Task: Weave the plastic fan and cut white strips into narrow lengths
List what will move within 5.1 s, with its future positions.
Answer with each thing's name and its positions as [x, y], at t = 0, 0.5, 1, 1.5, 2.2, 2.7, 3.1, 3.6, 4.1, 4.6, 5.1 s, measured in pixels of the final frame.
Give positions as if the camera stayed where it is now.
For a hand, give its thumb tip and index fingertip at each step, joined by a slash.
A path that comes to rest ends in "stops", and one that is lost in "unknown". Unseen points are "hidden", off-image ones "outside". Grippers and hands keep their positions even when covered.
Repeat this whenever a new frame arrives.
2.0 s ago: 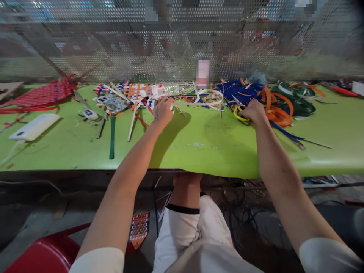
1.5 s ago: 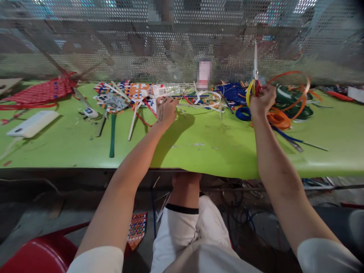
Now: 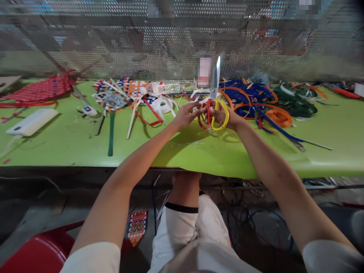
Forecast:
scissors with red and yellow handles: [214, 100] [214, 101] [205, 108] [211, 101] [210, 102] [204, 106] [207, 103] [198, 96] [194, 93] [205, 103] [218, 95]
long orange plastic strip: [233, 97] [226, 92] [220, 92] [230, 91] [226, 91] [235, 118] [257, 121] [261, 122] stops
long white plastic strip: [197, 93] [197, 93] [197, 93] [197, 93] [191, 86] [189, 96] [192, 93] stops
left hand: [205, 108]/[203, 108] [200, 104]/[193, 108] unknown
right hand: [207, 109]/[204, 110] [208, 113]/[208, 113] [203, 121]/[209, 121] [199, 109]/[205, 114] [202, 107]/[207, 103] [203, 104]/[208, 111] [211, 95]/[202, 103] [210, 133]/[208, 126] [257, 82]/[259, 77] [193, 119]/[199, 114] [206, 99]/[212, 107]

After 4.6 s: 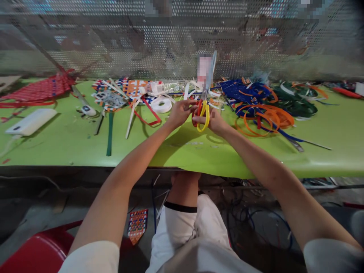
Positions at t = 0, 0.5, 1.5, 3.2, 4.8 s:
scissors with red and yellow handles: [204, 102] [217, 94] hidden [242, 84] hidden
long white plastic strip: [191, 89] [191, 89] [208, 99] [237, 77] [212, 98]
left hand: [197, 105]/[197, 106] [192, 120]/[202, 118] [170, 105]/[169, 109] [202, 118]/[199, 118] [173, 103]/[175, 107]
right hand: [191, 118]/[198, 113] [205, 98]/[211, 105] unknown

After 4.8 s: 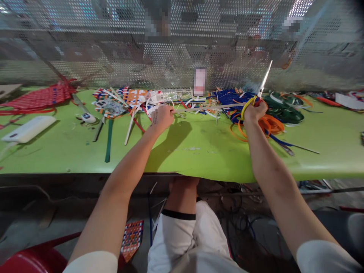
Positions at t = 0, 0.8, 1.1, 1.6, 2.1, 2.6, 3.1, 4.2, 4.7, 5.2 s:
scissors with red and yellow handles: hidden [251, 96] [240, 91] [224, 102] [249, 91] [231, 105] [208, 123] [203, 120] [216, 108] [210, 128]
long white plastic strip: [208, 108] [205, 106] [203, 102] [200, 103] [206, 103] [195, 97] [190, 94] [198, 100] [200, 111] [200, 111]
left hand: [172, 112]/[174, 115] [175, 112]/[175, 116] [177, 109]/[177, 113] [180, 107]/[180, 113] [183, 111]/[184, 116] [178, 104]/[179, 110] [178, 101]/[179, 107] [183, 104]/[183, 111] [171, 103]/[173, 98] [181, 117]/[180, 118]

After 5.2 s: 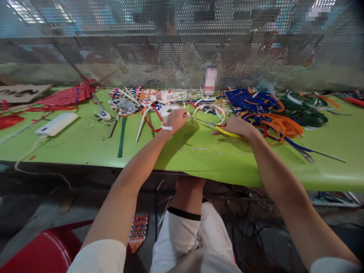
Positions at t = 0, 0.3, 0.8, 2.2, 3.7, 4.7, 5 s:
scissors with red and yellow handles: [219, 129] [212, 136] stops
long white plastic strip: [209, 112] [209, 112] [209, 112] hidden [199, 106] [197, 107] [200, 108]
coil of white plastic strapping: [169, 113] [169, 113] [168, 110] [175, 107] [166, 113] stops
left hand: [189, 116]/[188, 117] [190, 111]/[190, 112] [186, 114]/[187, 117] [183, 101]/[184, 105] [194, 112]/[198, 110] [198, 112]/[198, 114] [198, 113]/[198, 115]
right hand: [212, 135]/[225, 134] [213, 125]/[218, 125] [169, 124]/[172, 126] unknown

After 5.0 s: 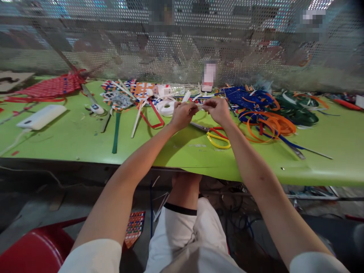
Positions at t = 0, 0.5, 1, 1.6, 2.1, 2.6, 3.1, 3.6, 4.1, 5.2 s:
long white plastic strip: [199, 104] [222, 96] [221, 95] [212, 102] [202, 103] [202, 103] [200, 103] [214, 104] [216, 102] [201, 107]
left hand: [196, 109]/[197, 111] [183, 102]/[183, 107] [177, 103]/[181, 106] [192, 108]/[193, 111] [193, 103]/[191, 106] [195, 102]/[196, 105] [196, 105]/[196, 108] [199, 107]/[198, 110] [193, 99]/[194, 99] [204, 101]/[208, 100]
right hand: [199, 105]/[202, 107] [269, 99]/[265, 91] [270, 96]/[263, 94] [198, 111]/[194, 110] [213, 103]/[206, 103] [215, 104]/[206, 103] [206, 106]/[201, 103] [202, 110]/[199, 111] [210, 102]/[206, 102] unknown

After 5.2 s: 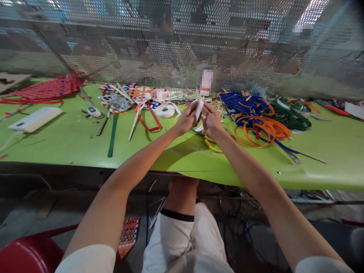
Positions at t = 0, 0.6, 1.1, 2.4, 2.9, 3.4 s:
scissors with red and yellow handles: [209, 138] [209, 138] [209, 138] [218, 134] [219, 99] [208, 116]
long white plastic strip: [199, 111] [201, 114] [201, 118] [183, 94] [178, 89] [178, 100]
left hand: [202, 105]/[206, 105] [198, 109]/[199, 109] [197, 112]/[198, 113] [187, 103]/[186, 105] [180, 97]/[181, 99] [185, 92]/[186, 102]

